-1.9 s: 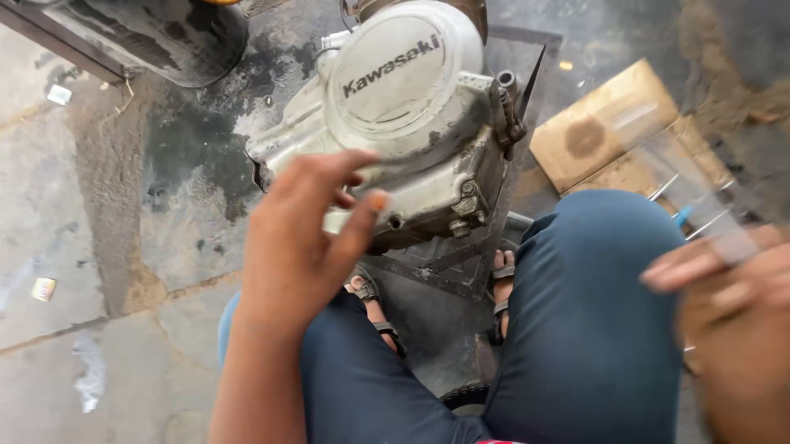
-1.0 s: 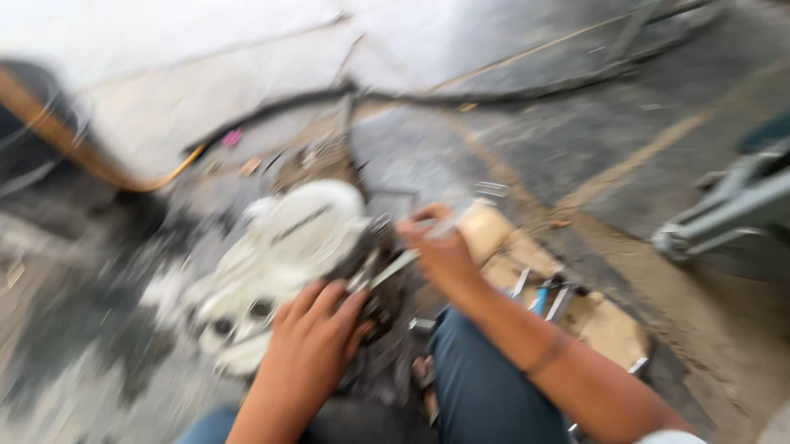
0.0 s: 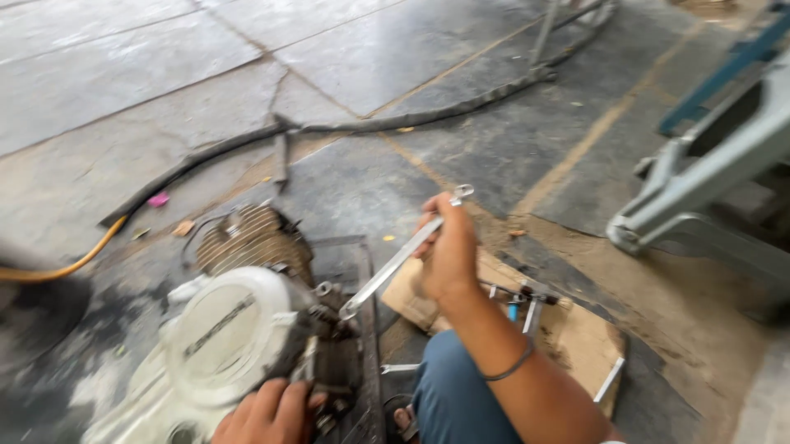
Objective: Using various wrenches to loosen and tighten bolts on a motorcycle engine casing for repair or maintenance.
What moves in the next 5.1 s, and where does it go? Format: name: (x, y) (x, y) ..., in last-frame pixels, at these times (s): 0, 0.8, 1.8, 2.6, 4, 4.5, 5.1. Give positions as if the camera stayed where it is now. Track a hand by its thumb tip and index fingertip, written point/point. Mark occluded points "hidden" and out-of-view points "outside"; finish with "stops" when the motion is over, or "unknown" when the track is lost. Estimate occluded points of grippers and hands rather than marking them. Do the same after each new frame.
long silver double-ended ring wrench: (405, 252) (412, 248) (381, 257) (377, 289) (367, 332) (371, 334) (374, 323)
left hand: (318, 396)/(306, 379) (326, 398)/(312, 372) (325, 392)/(303, 376) (317, 395)/(312, 372) (308, 406)/(308, 375) (316, 411)/(314, 380) (309, 414)/(304, 372)
right hand: (444, 196)/(430, 209) (451, 193)/(432, 204) (418, 198)/(398, 213) (382, 222)/(373, 259) (324, 394)/(305, 357) (329, 405)/(309, 361) (320, 393)/(312, 349)

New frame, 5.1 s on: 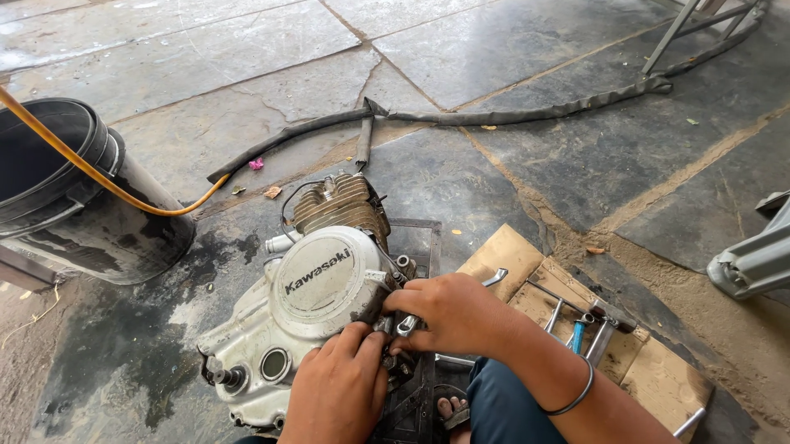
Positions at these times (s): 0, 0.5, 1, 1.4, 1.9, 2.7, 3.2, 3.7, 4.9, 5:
long silver double-ended ring wrench: (453, 301) (442, 308) (445, 304) (451, 306) (452, 305) (439, 310) (465, 264) (465, 285) (505, 348) (491, 340)
left hand: (380, 370)/(381, 332) (379, 369)/(375, 337) (386, 374)/(384, 346) (386, 371)/(382, 334) (381, 359)/(374, 332) (373, 386)/(357, 343) unknown
right hand: (395, 352)/(392, 312) (383, 356)/(377, 313) (392, 353)/(385, 312) (396, 361)/(395, 315) (396, 355)/(402, 324) (389, 360)/(383, 327) (425, 266)/(430, 265) (463, 221)/(455, 233) (548, 278)/(501, 293) (542, 261)/(506, 279)

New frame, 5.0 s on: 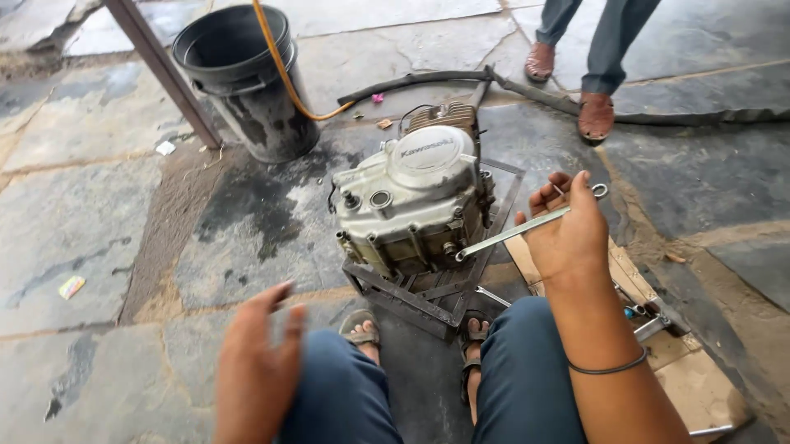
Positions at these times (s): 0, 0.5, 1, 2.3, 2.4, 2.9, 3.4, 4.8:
long silver double-ended ring wrench: (531, 223) (576, 215) (517, 200) (483, 163) (482, 158) (534, 204) (533, 203) (528, 174)
left hand: (303, 309)/(287, 287) (501, 203)/(488, 228) (434, 184)/(424, 186) (439, 216)/(452, 206) (438, 218)/(453, 205) (432, 218)/(450, 200) (430, 222)/(445, 202) (438, 229)/(441, 200)
right hand: (592, 172)/(558, 178) (638, 187)/(606, 184) (523, 180)/(510, 196) (465, 181)/(467, 189) (467, 177)/(469, 184) (484, 190)/(487, 194) (485, 194)/(485, 196) (481, 179)/(469, 180)

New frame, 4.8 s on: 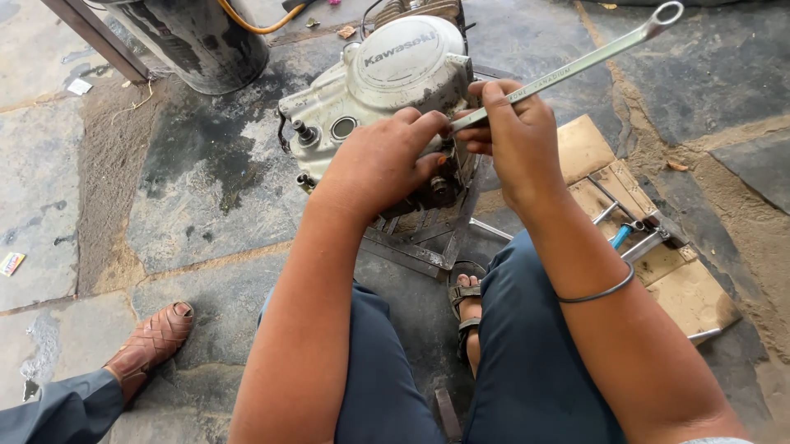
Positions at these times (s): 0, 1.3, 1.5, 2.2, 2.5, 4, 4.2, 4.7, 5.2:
long silver double-ended ring wrench: (555, 76) (514, 49) (555, 51) (505, 67) (488, 71) (676, 326) (679, 289) (653, 192) (512, 86)
dark metal engine casing bolt: hidden hidden hidden (467, 116) (478, 97) hidden hidden hidden hidden
left hand: (436, 162)/(438, 123) (450, 150)/(450, 109) (447, 148)/(452, 129) (460, 98)/(449, 97) (468, 81)/(459, 81) (399, 70)/(397, 56) (394, 63)/(391, 45) (360, 85)/(301, 36) (395, 103)/(355, 47)
right hand: (491, 88)/(473, 93) (476, 89)/(474, 98) (511, 82)/(507, 93) (501, 108)/(498, 81) (485, 114)/(473, 98) (669, 324)/(670, 319) (687, 299)/(682, 289) (664, 178)/(634, 168) (520, 89)/(502, 78)

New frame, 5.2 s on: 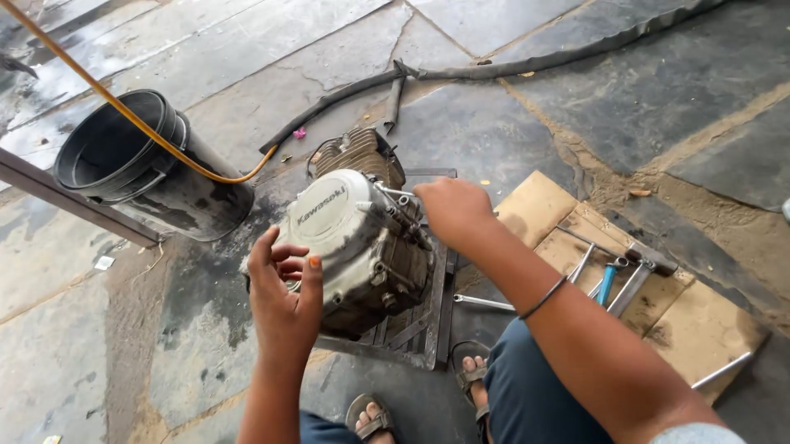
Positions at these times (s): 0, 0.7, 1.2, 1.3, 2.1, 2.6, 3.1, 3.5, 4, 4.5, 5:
long silver double-ended ring wrench: (426, 200) (435, 196) (423, 199) (422, 204) (424, 181) (407, 198) (439, 185) (476, 151) (454, 164) (454, 166) (474, 158)
left hand: (313, 261)/(271, 231) (280, 253)/(249, 238) (288, 262)/(257, 244) (290, 260)/(261, 244) (266, 262)/(239, 250) (307, 264)/(276, 242) (320, 261)/(292, 240) (338, 248)/(315, 227) (355, 253)/(336, 230) (356, 260)/(339, 237) (353, 266)/(337, 243)
right hand: (433, 202)/(418, 195) (434, 205)/(426, 204) (422, 208)/(414, 209) (415, 212)/(411, 207) (425, 170)/(424, 161) (399, 183)/(398, 185) (421, 175)/(427, 184) (497, 125)/(467, 129) (457, 159)/(449, 160) (455, 159)/(444, 159) (471, 153)/(461, 156)

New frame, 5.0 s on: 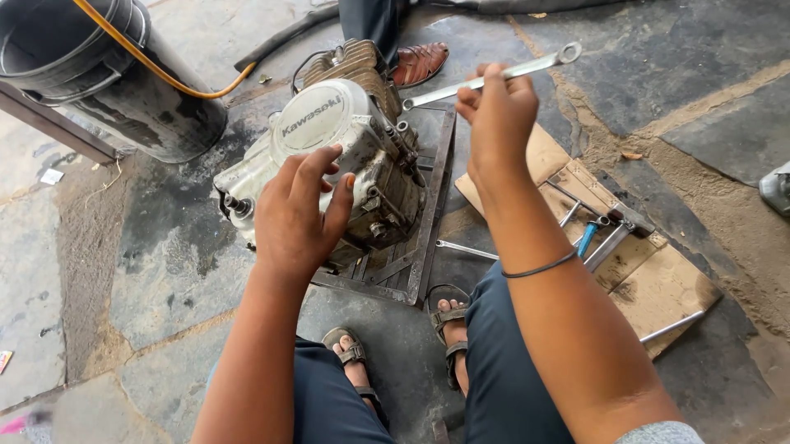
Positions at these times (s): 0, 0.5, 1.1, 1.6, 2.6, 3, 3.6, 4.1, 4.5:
long silver double-ended ring wrench: (491, 78) (464, 73) (462, 77) (381, 83) (374, 98) (423, 61) (421, 65) (409, 91) (409, 98)
left hand: (350, 181)/(334, 150) (344, 186)/(329, 150) (365, 190)/(355, 153) (344, 193)/(332, 158) (384, 134)/(375, 115) (406, 128)/(395, 110) (403, 146)/(395, 121) (408, 136)/(395, 111) (409, 142)/(395, 109)
right hand: (490, 71)/(477, 75) (467, 63)/(456, 69) (430, 93)/(437, 97) (384, 96)/(386, 110) (391, 134)/(402, 123) (415, 94)/(424, 94) (413, 94)/(421, 97) (405, 103)/(408, 114) (407, 114)/(406, 124)

